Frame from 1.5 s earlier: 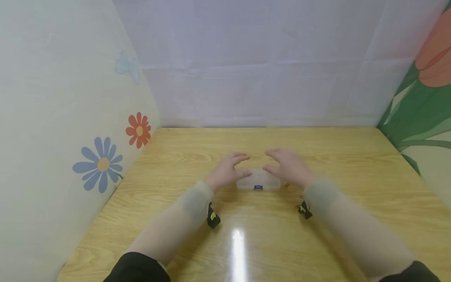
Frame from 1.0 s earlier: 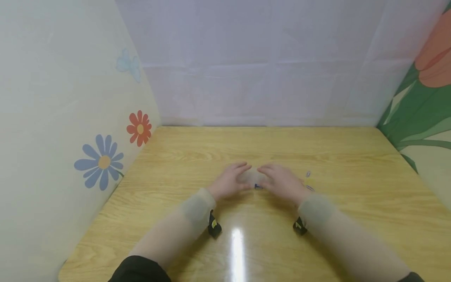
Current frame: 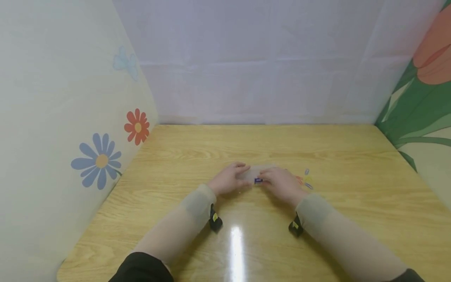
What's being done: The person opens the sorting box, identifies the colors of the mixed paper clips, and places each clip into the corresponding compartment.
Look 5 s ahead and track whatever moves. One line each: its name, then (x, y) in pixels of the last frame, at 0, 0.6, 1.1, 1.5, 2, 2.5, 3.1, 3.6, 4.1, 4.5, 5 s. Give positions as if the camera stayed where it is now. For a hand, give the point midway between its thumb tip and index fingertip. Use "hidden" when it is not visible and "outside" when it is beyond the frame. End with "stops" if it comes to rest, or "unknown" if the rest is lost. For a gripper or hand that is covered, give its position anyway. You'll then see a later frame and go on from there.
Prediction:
right hand: (251, 181) (250, 186) (249, 187) (249, 188) (249, 189) (250, 190) (254, 180) stops

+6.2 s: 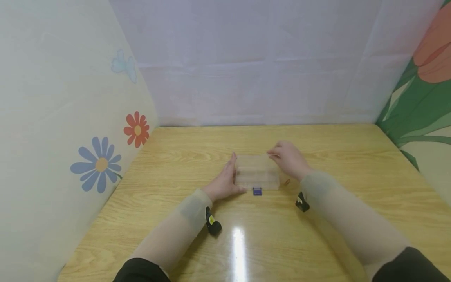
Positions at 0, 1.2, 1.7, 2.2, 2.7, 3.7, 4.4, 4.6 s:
blue paper clip: (308, 172) (308, 172) (308, 172) (308, 172) (308, 172) (304, 169) (256, 167) (250, 170)
right hand: (261, 156) (261, 151) (260, 155) (279, 157) (298, 169) (296, 168) (250, 168) (244, 170)

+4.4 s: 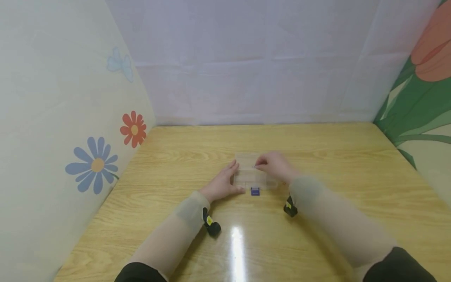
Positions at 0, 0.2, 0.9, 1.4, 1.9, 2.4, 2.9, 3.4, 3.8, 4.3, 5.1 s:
blue paper clip: (254, 167) (248, 170) (239, 173) stops
right hand: (248, 168) (242, 170) (232, 173) (231, 173) (239, 169) (264, 165) (287, 170) (298, 182) stops

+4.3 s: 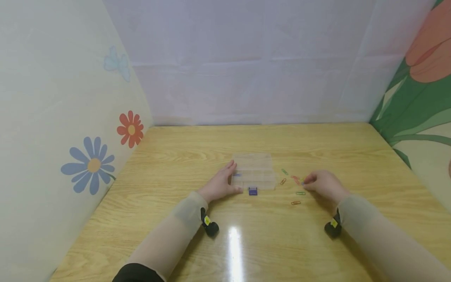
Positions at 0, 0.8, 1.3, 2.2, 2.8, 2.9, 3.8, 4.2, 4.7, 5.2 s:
blue paper clip: (304, 185) (303, 184) (293, 176) (254, 169) (238, 173) (238, 173) (238, 177) stops
right hand: (295, 186) (295, 186) (286, 176) (249, 168) (231, 171) (230, 171) (233, 169) (247, 166) (266, 166) (281, 171)

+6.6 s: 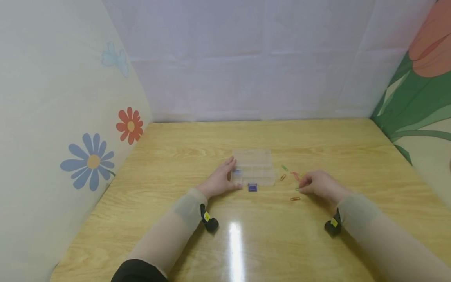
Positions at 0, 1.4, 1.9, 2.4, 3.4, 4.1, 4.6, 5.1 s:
green paper clip: (299, 189) (285, 178) (265, 173) (249, 170) stops
right hand: (292, 191) (279, 180) (259, 173) (243, 170) (238, 168) (247, 162) (266, 162) (280, 167)

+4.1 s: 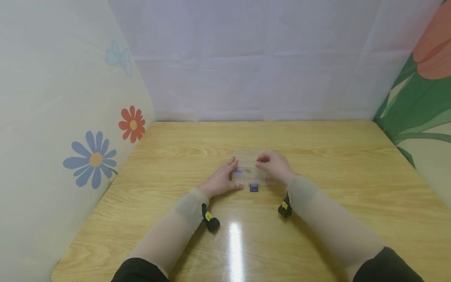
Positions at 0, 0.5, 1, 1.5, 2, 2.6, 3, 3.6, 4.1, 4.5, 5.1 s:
green paper clip: (286, 168) (286, 168) (286, 168) (286, 168) (286, 168) (285, 169) (286, 168) (264, 159) (250, 167) (249, 169) (248, 174)
right hand: (249, 162) (268, 163) (282, 167) (280, 168) (279, 170) (279, 170) (279, 170) (258, 159) (242, 166) (241, 167) (256, 162)

